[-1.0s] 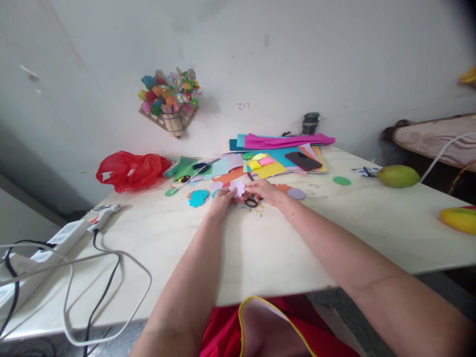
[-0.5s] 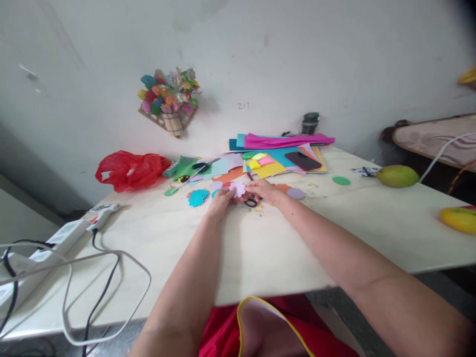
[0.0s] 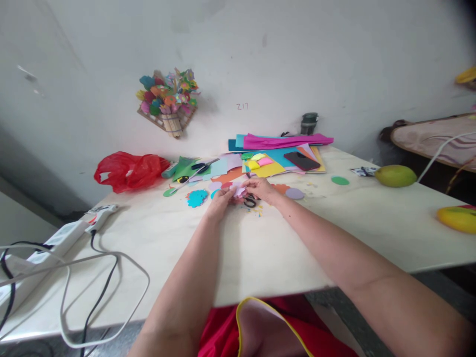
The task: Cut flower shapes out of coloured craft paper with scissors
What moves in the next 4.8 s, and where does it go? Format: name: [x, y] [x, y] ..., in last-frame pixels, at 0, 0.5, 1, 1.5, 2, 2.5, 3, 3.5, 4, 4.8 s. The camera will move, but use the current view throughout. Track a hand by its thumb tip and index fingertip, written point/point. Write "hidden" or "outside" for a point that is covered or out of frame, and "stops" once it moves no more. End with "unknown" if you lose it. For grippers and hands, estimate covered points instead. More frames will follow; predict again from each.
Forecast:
lavender paper flower: [239, 181] [239, 184] [238, 184] [248, 184] [258, 184] [269, 185] stops
pink paper flower: [240, 191] [240, 192] [239, 192] [229, 183] [221, 181] [219, 180] [225, 181] [235, 187] [238, 189] [223, 183]
black-handled scissors: [248, 200] [248, 200] [248, 200] [248, 200] [248, 200] [246, 195] [249, 181] [252, 181] [250, 179] [247, 189]
left hand: [239, 186]/[240, 194] [238, 194]/[238, 194] [241, 192]/[239, 193] [235, 185]/[230, 189] [226, 180]/[223, 184] [224, 178]/[220, 184] [229, 183]/[226, 185] [239, 188]/[235, 192] [242, 192]/[238, 194] [230, 182]/[226, 185]
right hand: [243, 190]/[238, 188] [244, 188]/[240, 187] [245, 187]/[240, 185] [268, 174]/[265, 173] [262, 181]/[256, 180] [248, 201]/[243, 193] [248, 188]/[244, 184] [239, 181]/[242, 179] [243, 188]/[244, 178] [232, 186]/[241, 193]

